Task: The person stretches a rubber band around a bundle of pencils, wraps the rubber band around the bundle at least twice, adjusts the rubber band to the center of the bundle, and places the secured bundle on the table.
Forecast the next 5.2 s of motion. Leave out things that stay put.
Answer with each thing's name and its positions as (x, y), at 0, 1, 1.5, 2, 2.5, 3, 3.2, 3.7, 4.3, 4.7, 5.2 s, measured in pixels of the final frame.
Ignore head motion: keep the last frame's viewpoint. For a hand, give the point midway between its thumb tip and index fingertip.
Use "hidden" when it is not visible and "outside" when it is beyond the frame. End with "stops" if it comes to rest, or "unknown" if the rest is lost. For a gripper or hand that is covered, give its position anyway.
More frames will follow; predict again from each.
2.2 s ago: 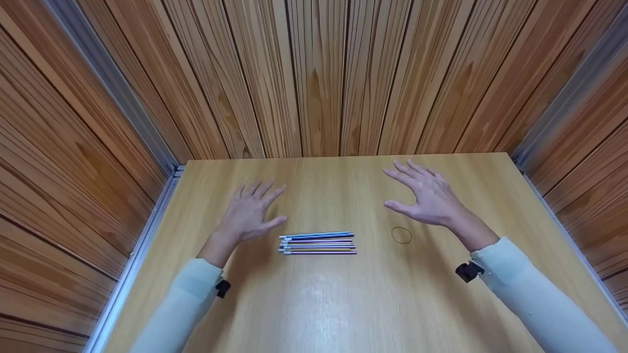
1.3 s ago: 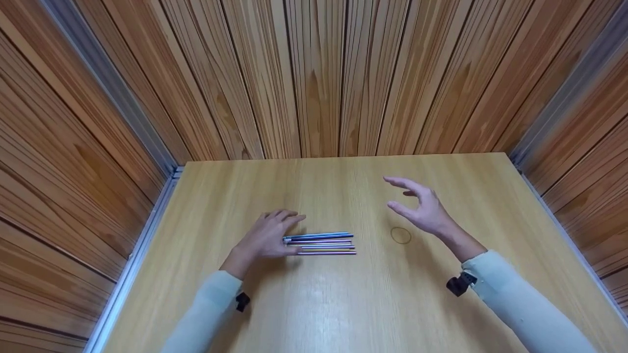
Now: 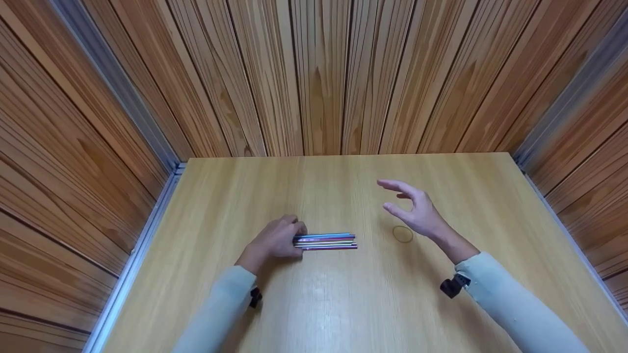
bundle of colored pencils: (320, 241) (320, 244) (320, 242) (318, 239) (317, 235) (311, 214) (308, 210) (311, 208) (319, 204) stops
left hand: (308, 245) (307, 246) (308, 245) (308, 241) (307, 238) (301, 221) (300, 217) (300, 215) (307, 209) (309, 209) (312, 206)
right hand: (386, 194) (372, 199) (375, 196) (379, 192) (381, 193) (381, 196) (380, 197) (379, 199) (371, 204) (365, 209) (360, 208)

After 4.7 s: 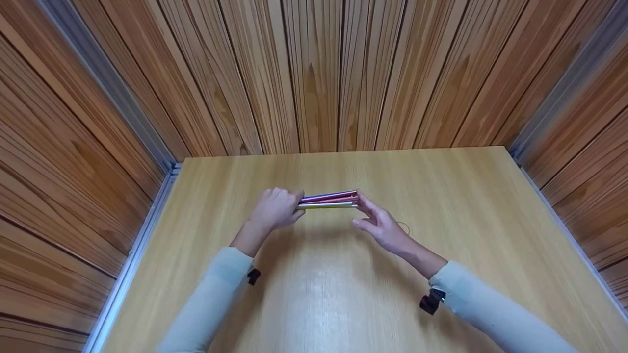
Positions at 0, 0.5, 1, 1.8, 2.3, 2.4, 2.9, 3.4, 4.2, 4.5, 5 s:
bundle of colored pencils: (317, 201) (316, 199) (315, 198) (314, 202) (313, 202) (312, 203) (312, 205) (312, 203) (304, 203) stops
left hand: (306, 207) (308, 203) (308, 203) (308, 205) (305, 206) (305, 207) (306, 208) (305, 207) (297, 206) stops
right hand: (360, 205) (356, 205) (355, 209) (354, 208) (352, 210) (351, 211) (350, 216) (350, 212) (361, 206) (377, 201) (387, 205)

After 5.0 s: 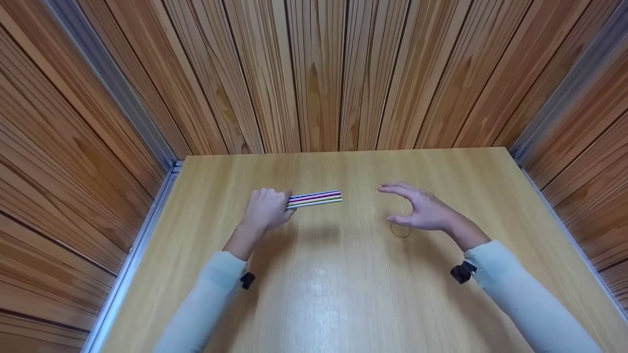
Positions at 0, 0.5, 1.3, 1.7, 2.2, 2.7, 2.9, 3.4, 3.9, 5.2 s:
bundle of colored pencils: (302, 200) (303, 201) (303, 199) (303, 199) (302, 199) (302, 200) (303, 198) (302, 198) (300, 199) (319, 198)
tan rubber band: (400, 229) (400, 229) (397, 229) (397, 230) (398, 228) (402, 210) (401, 209) (401, 206) (410, 200) (378, 195)
left hand: (296, 204) (296, 204) (299, 209) (301, 208) (300, 209) (301, 208) (300, 208) (299, 207) (298, 209) (316, 206)
right hand: (388, 205) (397, 227) (405, 240) (404, 240) (404, 235) (411, 211) (407, 208) (403, 205) (404, 200) (371, 198)

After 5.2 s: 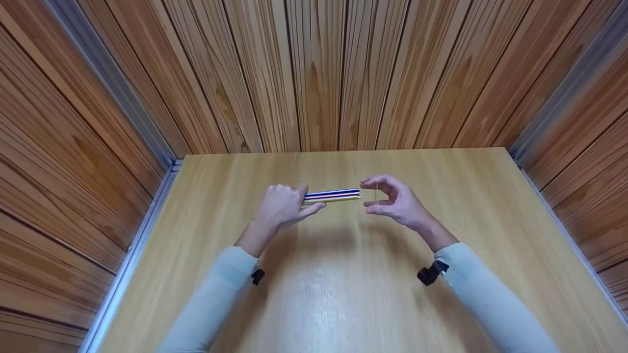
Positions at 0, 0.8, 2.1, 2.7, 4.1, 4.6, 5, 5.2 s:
bundle of colored pencils: (318, 197) (326, 203) (328, 209) (307, 188) (327, 201) (330, 208) (333, 220) (337, 227)
tan rubber band: (377, 194) (352, 197) (341, 199) (324, 208) (367, 193) (349, 202) (350, 211) (353, 210)
left hand: (315, 205) (323, 207) (325, 214) (306, 196) (325, 207) (325, 215) (329, 225) (333, 231)
right hand: (370, 198) (345, 201) (338, 194) (326, 237) (363, 186) (344, 205) (347, 201) (349, 191)

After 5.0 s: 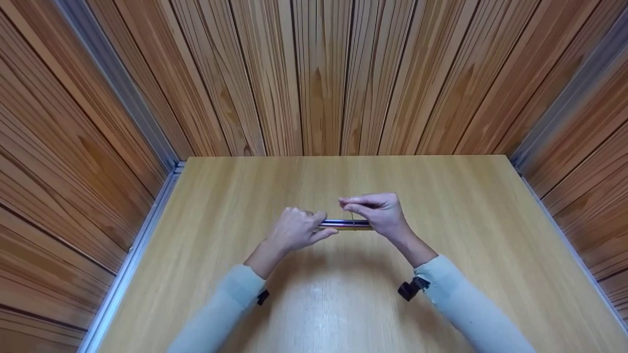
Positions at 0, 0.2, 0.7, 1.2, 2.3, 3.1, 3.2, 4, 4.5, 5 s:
bundle of colored pencils: (335, 225) (339, 232) (329, 215) (319, 202) (318, 194) (327, 204) (326, 204) (333, 208) (341, 209) (342, 205)
tan rubber band: (352, 216) (356, 215) (344, 216) (341, 213) (370, 192) (349, 204) (348, 204) (353, 207) (363, 207) (367, 203)
left hand: (331, 230) (335, 235) (326, 221) (319, 210) (319, 202) (322, 211) (321, 211) (326, 216) (329, 217) (332, 208)
right hand: (350, 205) (351, 196) (340, 217) (331, 237) (368, 187) (352, 206) (354, 206) (355, 210) (367, 208) (370, 204)

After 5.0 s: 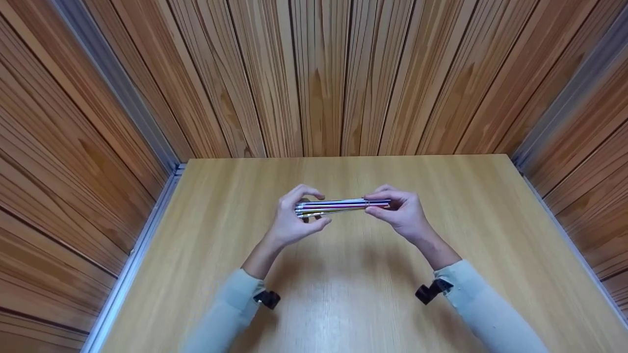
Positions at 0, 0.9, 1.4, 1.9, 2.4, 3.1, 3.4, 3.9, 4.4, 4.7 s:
tan rubber band: (367, 204) (361, 206) (360, 210) (360, 209) (360, 208) (359, 216) (360, 216) (359, 209) (358, 211) (353, 214)
right hand: (370, 205) (367, 208) (364, 210) (363, 210) (365, 211) (362, 218) (363, 218) (367, 211) (363, 213) (355, 216)

